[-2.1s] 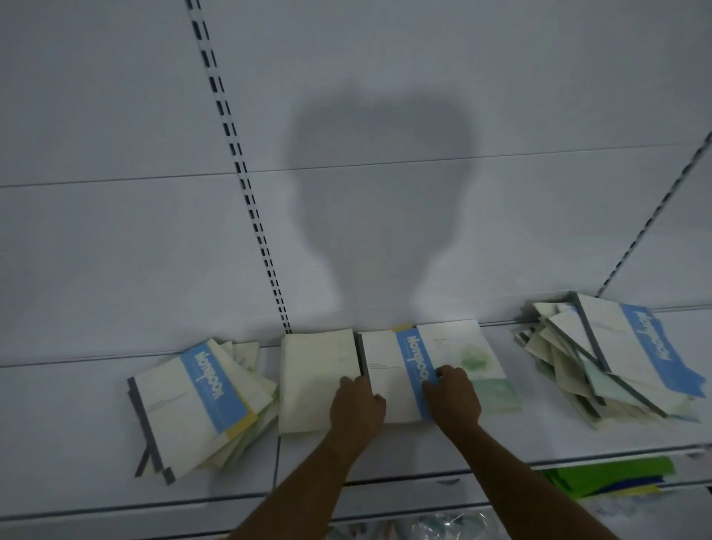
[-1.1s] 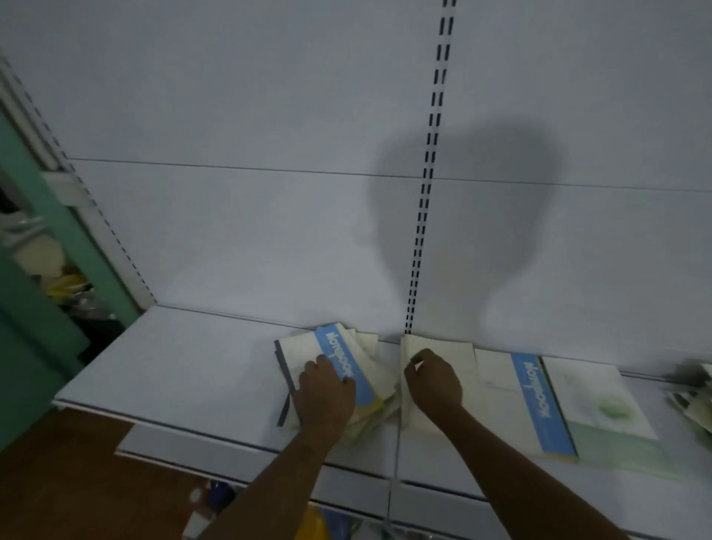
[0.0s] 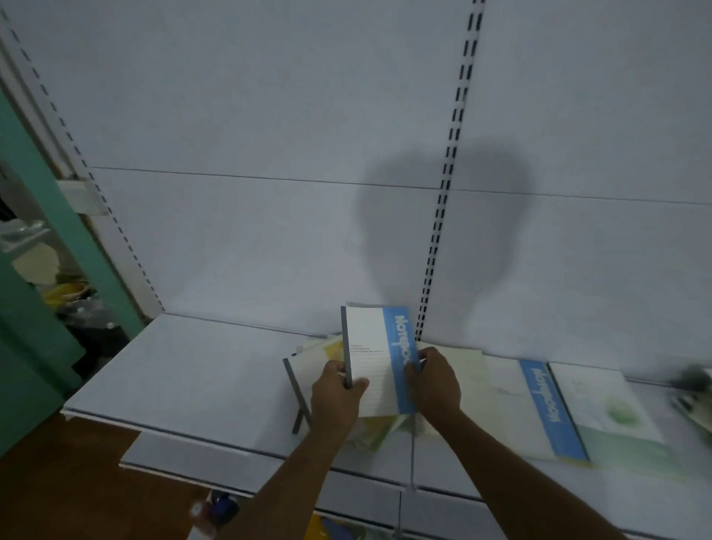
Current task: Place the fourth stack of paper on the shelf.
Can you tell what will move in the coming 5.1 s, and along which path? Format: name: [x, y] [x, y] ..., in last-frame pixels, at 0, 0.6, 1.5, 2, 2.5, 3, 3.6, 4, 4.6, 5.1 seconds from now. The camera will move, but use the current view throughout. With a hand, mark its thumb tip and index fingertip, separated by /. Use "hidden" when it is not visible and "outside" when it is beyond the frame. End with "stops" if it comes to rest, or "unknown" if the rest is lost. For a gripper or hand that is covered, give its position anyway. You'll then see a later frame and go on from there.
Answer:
white notebook with blue stripe: [379, 360] [536, 394] [544, 416] [544, 416] [544, 416] [544, 416] [544, 416] hidden hidden hidden
white notebook with yellow stripe: [311, 367] [311, 367] [311, 367] [339, 386] [336, 392] [400, 359] [535, 382] [540, 404] stops
speckled cream notebook: hidden hidden hidden hidden hidden [333, 376] [333, 376] [333, 376] [333, 376] [349, 380]
left hand: [366, 378]/[350, 371] [523, 413]/[500, 394] [481, 391]/[468, 381] [331, 389]/[303, 384] [307, 402]/[296, 403] [376, 363]/[367, 361] [512, 390]/[500, 366] [531, 419]/[511, 403] [490, 393]/[475, 386] [347, 393]/[314, 389]
right hand: [408, 358]/[416, 358] [565, 400]/[574, 402] [553, 398]/[556, 393] [380, 370]/[385, 366] [355, 377]/[370, 374] [432, 358]/[441, 352] [572, 389]/[582, 387] [571, 415]/[583, 405] [545, 402]/[552, 390] [386, 378]/[395, 368]

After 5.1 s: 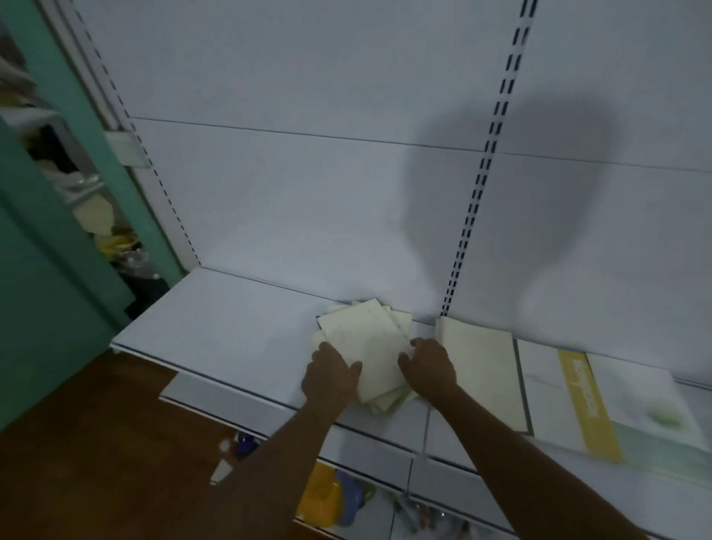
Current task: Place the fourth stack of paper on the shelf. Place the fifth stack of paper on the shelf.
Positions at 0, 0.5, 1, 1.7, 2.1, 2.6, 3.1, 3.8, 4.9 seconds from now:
speckled cream notebook: [366, 347] [367, 344] [433, 338] [472, 367] [482, 369] [482, 369] [482, 369] hidden hidden
plain cream notebook: hidden hidden [359, 344] [359, 344] [370, 349] [347, 353] [369, 329] [461, 344] [471, 363]
green illustrated notebook: hidden hidden hidden hidden hidden hidden hidden [355, 347] [375, 356]
left hand: [361, 358]/[329, 352] [334, 357]/[330, 366] [405, 345]/[397, 349] [452, 381]/[435, 371] [394, 363]/[369, 349] [350, 378]/[321, 367] [350, 350]/[341, 335] [429, 345]/[422, 337] [385, 358]/[369, 354]
right hand: [401, 349]/[412, 340] [386, 339]/[405, 348] [470, 340]/[466, 354] [502, 388]/[518, 379] [442, 348]/[445, 338] [373, 352]/[396, 343] [398, 338]/[404, 343] [492, 347]/[500, 349] [446, 341]/[448, 332]

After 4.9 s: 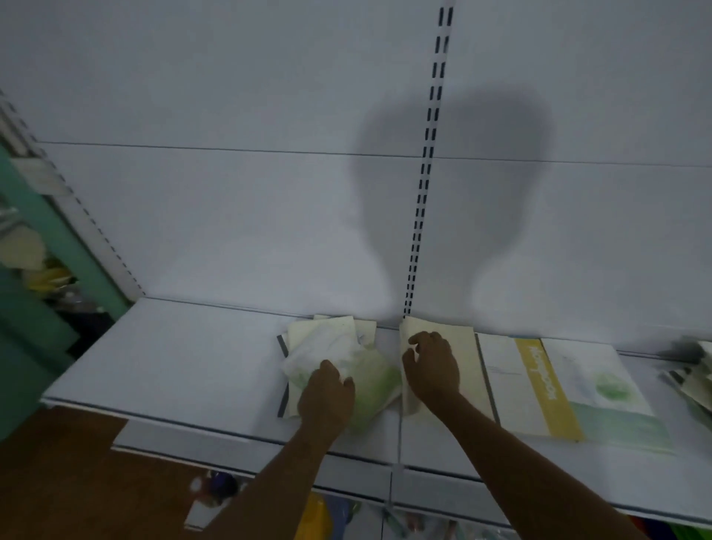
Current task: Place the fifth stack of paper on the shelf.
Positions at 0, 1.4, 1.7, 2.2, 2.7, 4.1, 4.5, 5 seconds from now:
green illustrated notebook: [340, 373] [492, 362] [573, 388] [606, 390] stops
speckled cream notebook: hidden [319, 367] [319, 367] [319, 367] [319, 367] [317, 365] [313, 341] [408, 335]
left hand: [351, 373]/[334, 370] [461, 381]/[454, 356] [535, 407]/[534, 380] [603, 407]/[579, 380] [617, 436]/[588, 401] [291, 389]/[276, 385] [283, 370]/[277, 363] [388, 357]/[372, 348]
right hand: [410, 347]/[411, 337] [520, 371]/[535, 375] [602, 400]/[616, 399] [648, 418]/[646, 403] [640, 412]/[649, 394] [333, 376]/[356, 370] [335, 348]/[343, 354] [440, 343]/[447, 344]

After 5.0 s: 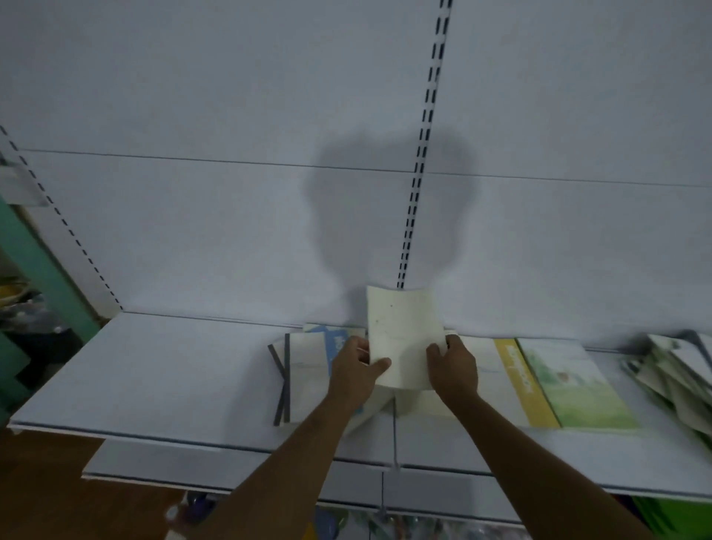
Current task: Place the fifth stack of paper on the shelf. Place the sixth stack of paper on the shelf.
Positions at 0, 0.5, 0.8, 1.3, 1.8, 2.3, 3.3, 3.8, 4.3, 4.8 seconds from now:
speckled cream notebook: [405, 338] [433, 365] [434, 372] stops
white notebook with blue stripe: [313, 375] [313, 375] [313, 375] [326, 380] [304, 378] [426, 338] [507, 375] stops
left hand: [388, 360]/[372, 352] [418, 374]/[397, 369] [386, 365]/[371, 365] [306, 396]/[278, 395] [267, 388]/[261, 402] [391, 354]/[391, 356] [519, 407]/[491, 388] [401, 359]/[391, 360] [335, 400]/[300, 385] [309, 407]/[294, 386]
right hand: [435, 344]/[441, 346] [457, 378]/[470, 371] [444, 366]/[454, 351] [341, 373]/[353, 367] [320, 363]/[326, 362] [448, 342]/[456, 331] [532, 382]/[539, 370] [479, 355]/[481, 345] [347, 373]/[359, 361] [332, 392]/[355, 377]

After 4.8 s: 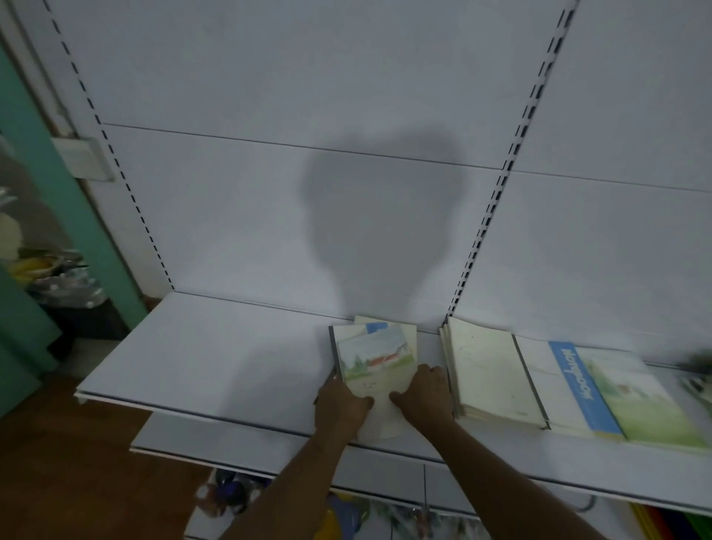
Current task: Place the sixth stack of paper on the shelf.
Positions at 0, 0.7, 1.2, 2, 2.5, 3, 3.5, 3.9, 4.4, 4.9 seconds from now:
notebook with red house landscape cover: [379, 376] [495, 347] [629, 394] [640, 398] stops
white notebook with blue stripe: [359, 370] [359, 370] [359, 370] [359, 370] [359, 370] [367, 367] [374, 362] [425, 333] [575, 364] [577, 387]
left hand: [372, 399]/[354, 377] [495, 352]/[480, 350] [644, 403]/[632, 390] [620, 394]/[608, 390] [454, 336]/[442, 331] [365, 378]/[338, 373] [353, 387]/[335, 373] [412, 348]/[397, 343] [568, 380]/[550, 367] [576, 402]/[553, 398]
right hand: [394, 386]/[416, 374] [540, 351]/[544, 347] [690, 404]/[683, 395] [660, 387]/[664, 376] [488, 330]/[488, 320] [385, 361]/[398, 353] [393, 367]/[408, 361] [456, 333]/[465, 331] [617, 370]/[624, 367] [614, 393]/[618, 389]

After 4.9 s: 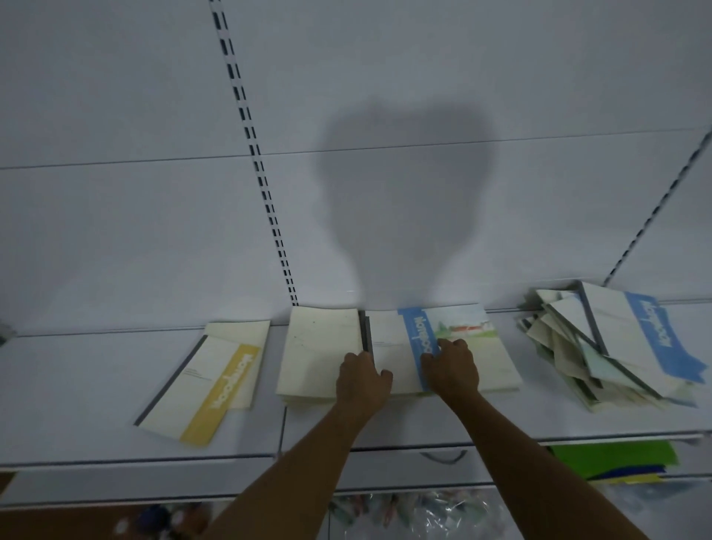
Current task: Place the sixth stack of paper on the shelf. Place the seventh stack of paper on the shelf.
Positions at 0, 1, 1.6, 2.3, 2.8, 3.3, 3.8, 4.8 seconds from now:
white notebook with yellow stripe: [200, 389] [217, 389] [218, 371] [344, 320] [466, 346] [466, 346] [473, 346] [473, 346]
plain cream notebook: [241, 335] [241, 335] [241, 335] [241, 335] [241, 335] [241, 335] [241, 335] [227, 366]
left hand: [386, 369]/[373, 368] [173, 383]/[160, 375] [157, 394]/[149, 386] [306, 342]/[295, 321] [446, 365]/[446, 352] [451, 367]/[444, 349] [302, 339]/[301, 332] [192, 394]/[176, 389]
right hand: [427, 351]/[439, 345] [221, 354]/[230, 350] [206, 370]/[233, 365] [363, 317]/[368, 317] [496, 346]/[499, 340] [490, 348]/[502, 335] [343, 325]/[344, 314] [227, 379]/[245, 368]

